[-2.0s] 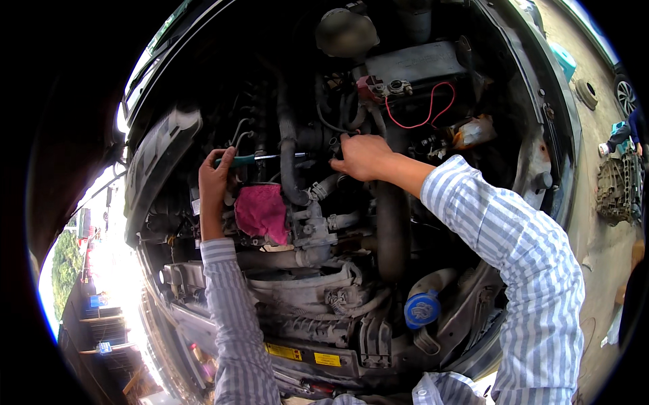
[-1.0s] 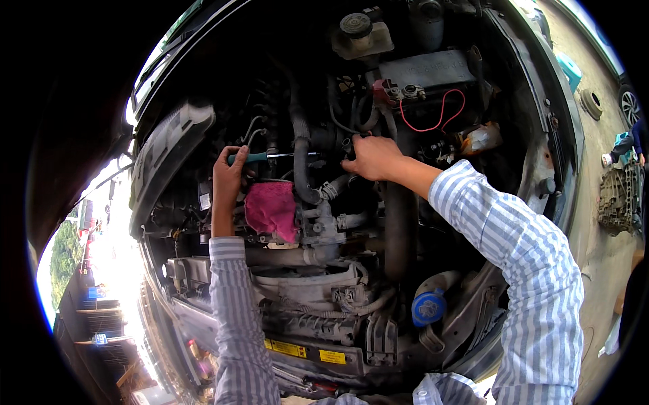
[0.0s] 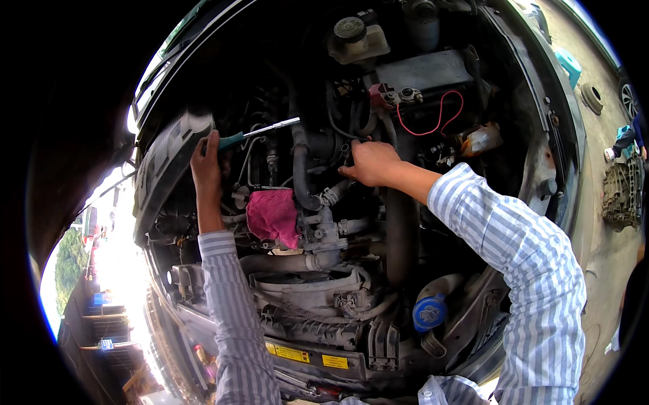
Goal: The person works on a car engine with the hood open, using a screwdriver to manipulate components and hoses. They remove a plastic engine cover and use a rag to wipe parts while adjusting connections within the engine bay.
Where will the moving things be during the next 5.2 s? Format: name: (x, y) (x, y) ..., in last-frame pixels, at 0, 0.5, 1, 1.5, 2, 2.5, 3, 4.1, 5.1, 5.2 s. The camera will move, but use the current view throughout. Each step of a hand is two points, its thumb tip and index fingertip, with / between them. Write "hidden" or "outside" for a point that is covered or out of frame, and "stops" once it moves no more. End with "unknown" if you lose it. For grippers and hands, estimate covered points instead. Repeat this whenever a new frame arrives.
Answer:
teal-handled socket screwdriver: (246, 135) (273, 116) (273, 123) (275, 122) (271, 126) (271, 126) (270, 128) (271, 127) (277, 125) (277, 125)
left hand: (213, 131)/(220, 144) (252, 91)/(246, 108) (250, 108)/(245, 119) (258, 115)/(253, 106) (251, 114)/(247, 120) (249, 116)/(247, 120) (250, 116)/(249, 117) (252, 117)/(249, 117) (265, 121)/(259, 121) (265, 122)/(259, 121)

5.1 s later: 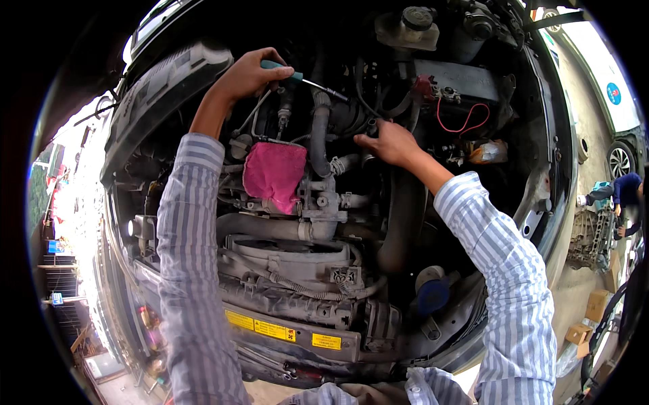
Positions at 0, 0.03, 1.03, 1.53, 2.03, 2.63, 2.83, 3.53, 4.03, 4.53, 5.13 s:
teal-handled socket screwdriver: (303, 80) (303, 80) (316, 79) hidden hidden (302, 71) (301, 72) (293, 74) (282, 73) (283, 74) (298, 74)
left hand: (295, 71)/(284, 70) (295, 72)/(284, 71) (303, 69)/(293, 66) (307, 62)/(296, 63) (293, 71)/(279, 60) (291, 52)/(275, 51) (290, 64)/(281, 54) (281, 55)/(271, 62) (270, 54)/(261, 58) (269, 57)/(261, 59) (286, 59)/(277, 57)
right hand: (353, 137)/(377, 128) (352, 137)/(378, 126) (369, 144)/(374, 134) (373, 136)/(376, 137) (376, 133)/(379, 133) (360, 142)/(383, 127) (357, 142)/(381, 129) (351, 143)/(373, 134) (347, 140)/(363, 132) (345, 141)/(362, 131) (352, 143)/(374, 133)

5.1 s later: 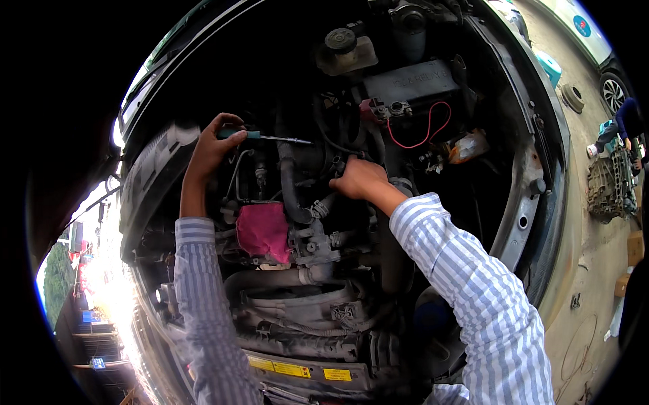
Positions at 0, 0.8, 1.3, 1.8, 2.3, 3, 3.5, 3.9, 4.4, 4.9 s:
teal-handled socket screwdriver: (262, 137) (255, 139) (240, 148) (232, 156) (234, 157) (239, 154) (237, 152) (233, 152) (223, 151) (230, 152)
left hand: (245, 128)/(240, 127) (241, 136)/(235, 132) (226, 140)/(214, 145) (224, 142)/(207, 153) (226, 137)/(208, 149) (233, 136)/(215, 147) (232, 133)/(212, 143) (228, 133)/(208, 142) (217, 133)/(197, 137) (225, 133)/(203, 141)
right hand: (332, 184)/(353, 166) (398, 278)/(396, 247) (507, 326)/(488, 296) (543, 290)/(520, 265) (547, 288)/(523, 268) (547, 293)/(522, 276) (548, 293)/(522, 278) (544, 296)/(518, 281) unknown

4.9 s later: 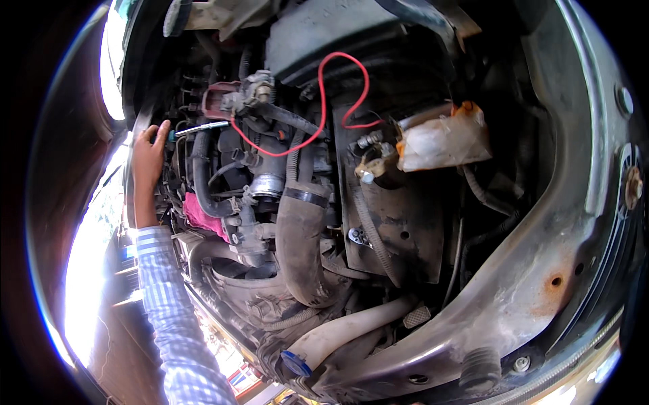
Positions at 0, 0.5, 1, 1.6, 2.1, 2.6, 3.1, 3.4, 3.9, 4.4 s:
teal-handled socket screwdriver: (180, 133) (184, 134) (184, 134) (183, 133) (186, 130) (185, 126) (187, 116) (186, 103) (180, 98) (185, 92)
left hand: (165, 122)/(156, 128) (170, 121)/(163, 132) (165, 118)/(159, 138) (160, 131)/(163, 129) (160, 119)/(163, 135) (155, 120)/(163, 109) (151, 112)/(160, 97) (152, 99)/(166, 97) (141, 104)/(150, 95) (145, 92)/(156, 94)

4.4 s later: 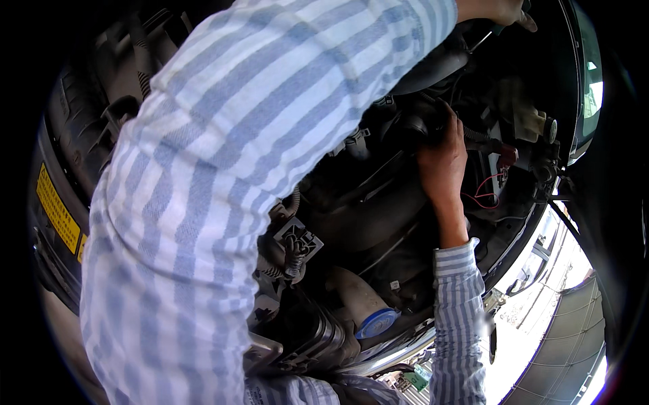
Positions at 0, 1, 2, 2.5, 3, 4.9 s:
teal-handled socket screwdriver: (489, 34) (499, 15) (513, 7) (519, 44) (560, 203) (547, 274)
thick black rubber intake hose: (375, 211) (375, 211) (375, 211) (375, 211) (375, 211) (356, 240)
left hand: (529, 26)/(505, 3) (539, 7)/outside unknown
right hand: (417, 135)/(442, 99) (398, 139)/(438, 94) (395, 124)/(440, 97) (390, 126)/(444, 91) (548, 228)/(531, 220) (528, 265)/(519, 255)

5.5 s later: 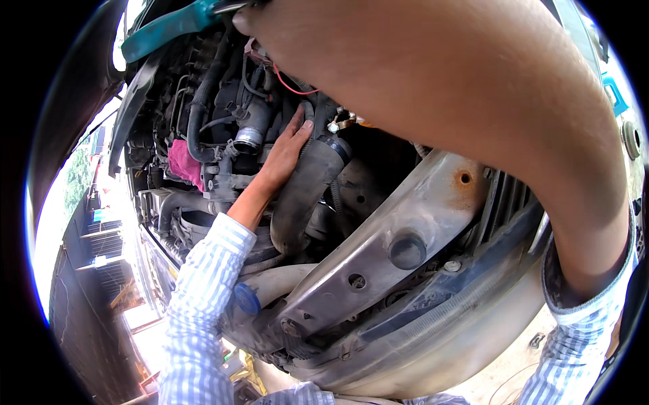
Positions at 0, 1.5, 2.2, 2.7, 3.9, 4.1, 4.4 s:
teal-handled socket screwdriver: (208, 12) outside outside outside outside outside outside
thick black rubber intake hose: (302, 194) (303, 196) (295, 200) (299, 201) (278, 187) stops
battery terminal with red cover and wire: (258, 51) (258, 51) (258, 51) (258, 51) (244, 17) (239, 19) hidden
left hand: (312, 119)/(302, 105) (332, 111)/(307, 86) (332, 100)/(292, 65) (335, 92)/(293, 65) (266, 21)/(269, 23) (263, 25)/(267, 28) (264, 33)/(267, 31)
right hand: (283, 2)/(323, 8) outside outside outside outside outside outside

